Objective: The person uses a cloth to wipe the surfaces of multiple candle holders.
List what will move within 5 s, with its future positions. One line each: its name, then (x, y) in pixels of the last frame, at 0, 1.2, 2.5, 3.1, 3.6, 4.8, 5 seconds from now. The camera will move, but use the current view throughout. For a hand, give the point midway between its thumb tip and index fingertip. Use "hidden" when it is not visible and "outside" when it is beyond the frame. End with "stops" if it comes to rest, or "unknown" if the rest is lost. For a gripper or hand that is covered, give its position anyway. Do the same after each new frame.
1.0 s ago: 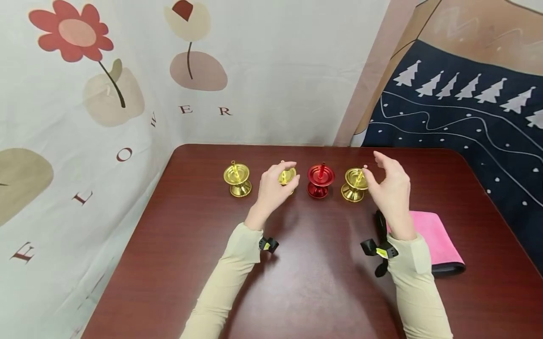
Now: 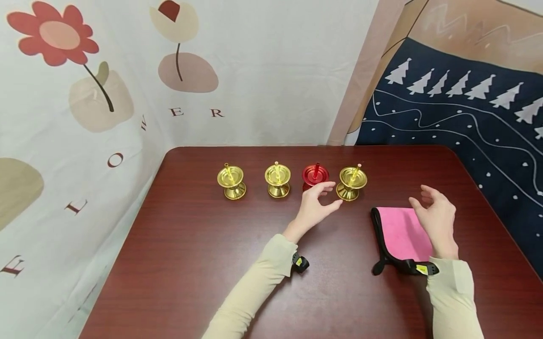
gold candle holder: (351, 182) (350, 181) (353, 181) (353, 189) (349, 194) (321, 184) (316, 183)
pink cloth with black trim: (404, 236) (404, 236) (406, 232) (409, 233) (407, 233) (376, 221) (367, 214)
left hand: (332, 194) (344, 186) (344, 188) (344, 196) (339, 201) (310, 192) (305, 192)
right hand: (412, 193) (425, 221) (423, 219) (425, 210) (425, 206) (387, 181) (371, 176)

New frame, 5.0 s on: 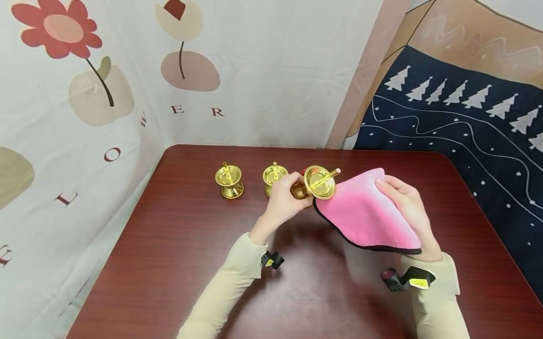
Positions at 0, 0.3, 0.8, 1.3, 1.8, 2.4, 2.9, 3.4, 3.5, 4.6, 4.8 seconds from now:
gold candle holder: (314, 185) (308, 184) (307, 182) (315, 170) (315, 172) (311, 173) (315, 170) (308, 171) stops
pink cloth with black trim: (368, 213) (349, 209) (340, 205) (316, 203) (320, 200) (314, 202) (321, 196) (318, 204) (320, 202) (333, 191) (336, 194)
left hand: (303, 193) (298, 191) (297, 189) (302, 181) (298, 179) (295, 175) stops
right hand: (369, 180) (347, 177) (324, 180) (324, 176) (336, 170) (326, 174) (341, 166) (331, 172) (327, 174) (324, 180) (331, 174)

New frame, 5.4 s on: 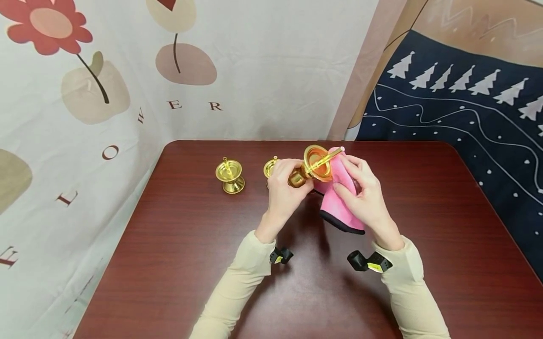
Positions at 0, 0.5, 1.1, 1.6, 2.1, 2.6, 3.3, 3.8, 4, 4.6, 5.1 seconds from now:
gold candle holder: (311, 168) (313, 171) (313, 172) (312, 168) (310, 172) (325, 190) (312, 171) (314, 167) (318, 170) (312, 167) (311, 166)
pink cloth with black trim: (339, 193) (342, 185) (343, 183) (334, 201) (341, 194) (348, 175) (352, 195) (349, 188) (349, 186) (338, 197) (334, 200)
left hand: (302, 172) (303, 175) (301, 175) (297, 173) (300, 179) (313, 197) (304, 181) (306, 178) (309, 180) (303, 174) (300, 174)
right hand: (331, 170) (338, 164) (336, 167) (327, 181) (329, 179) (337, 166) (346, 175) (344, 162) (340, 160) (333, 169) (321, 175)

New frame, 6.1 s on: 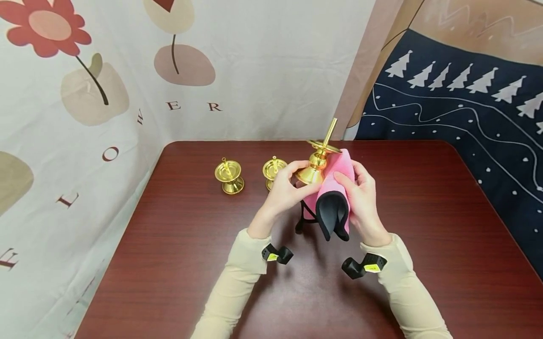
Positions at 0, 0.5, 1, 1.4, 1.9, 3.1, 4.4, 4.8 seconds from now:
gold candle holder: (319, 158) (323, 155) (323, 151) (312, 144) stops
left hand: (308, 176) (307, 172) (304, 170) (299, 167) stops
right hand: (330, 167) (335, 164) (334, 163) (324, 169) (332, 159) (313, 172) (331, 163) (323, 162)

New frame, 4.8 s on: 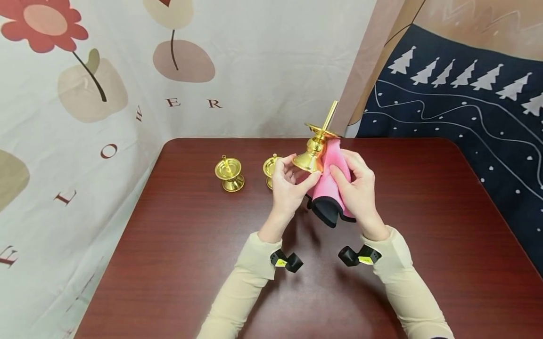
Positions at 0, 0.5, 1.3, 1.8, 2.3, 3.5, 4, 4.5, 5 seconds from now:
gold candle holder: (315, 146) (318, 146) (320, 147) (320, 148) (316, 147) (316, 141) (309, 145) (305, 142) (316, 148)
right hand: (323, 160) (328, 163) (324, 165) (319, 167) (330, 158) (310, 158) (325, 161) (314, 165) (328, 162)

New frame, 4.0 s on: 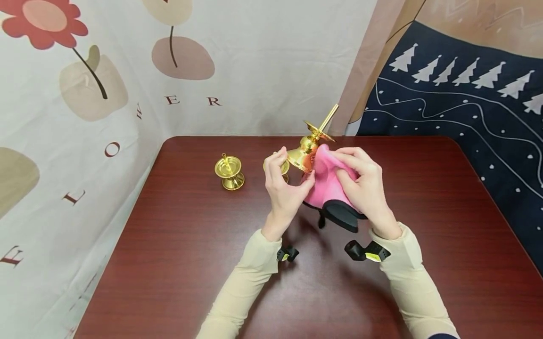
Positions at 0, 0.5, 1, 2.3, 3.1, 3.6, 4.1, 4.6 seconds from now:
gold candle holder: (310, 144) (305, 140) (316, 146) (318, 154) (324, 155) (348, 156) (360, 161) (367, 170)
pink cloth with black trim: (333, 186) (324, 186) (331, 186) (333, 192) (354, 199) (373, 209) (386, 214) (389, 217)
left hand: (294, 163) (293, 161) (299, 164) (310, 165) (318, 160) (339, 161) (352, 167) (358, 177)
right hand: (326, 160) (314, 164) (328, 160) (328, 167) (361, 174) (384, 185) (399, 192) (404, 196)

